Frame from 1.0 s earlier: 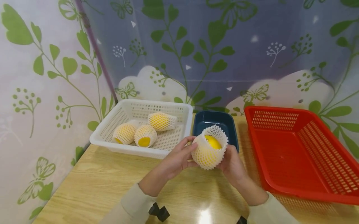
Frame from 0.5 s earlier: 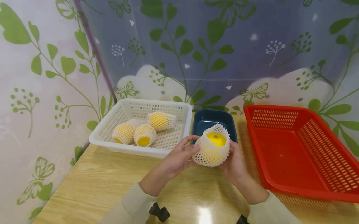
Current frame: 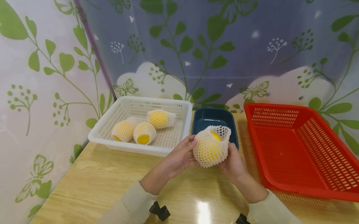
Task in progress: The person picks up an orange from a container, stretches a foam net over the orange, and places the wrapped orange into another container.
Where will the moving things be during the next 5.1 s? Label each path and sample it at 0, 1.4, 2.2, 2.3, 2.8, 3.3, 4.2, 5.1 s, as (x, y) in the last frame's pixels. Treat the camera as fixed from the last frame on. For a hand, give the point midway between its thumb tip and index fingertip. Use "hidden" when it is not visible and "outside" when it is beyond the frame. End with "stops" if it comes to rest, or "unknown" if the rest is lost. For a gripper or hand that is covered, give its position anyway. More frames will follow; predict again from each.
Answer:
orange in white foam net: (211, 147) (209, 148) (211, 148) (214, 148) (211, 178) (215, 184) (212, 149) (216, 146)
left hand: (198, 138) (197, 136) (198, 140) (198, 138) (202, 144) (204, 154) (201, 139) (202, 137)

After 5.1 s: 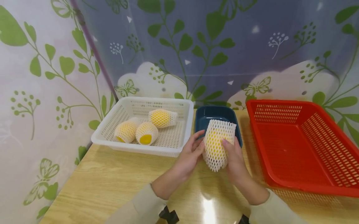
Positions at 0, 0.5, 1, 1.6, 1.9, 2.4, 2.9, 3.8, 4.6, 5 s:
orange in white foam net: (218, 144) (215, 150) (213, 155) (212, 159) (212, 165) (212, 168) (213, 166) (206, 165) (166, 122) (168, 126)
left hand: (204, 136) (207, 139) (207, 145) (206, 149) (208, 153) (209, 156) (206, 157) (204, 155) (167, 116) (171, 121)
right hand: (221, 134) (219, 139) (217, 145) (216, 150) (216, 153) (215, 156) (216, 155) (214, 153) (187, 132) (182, 133)

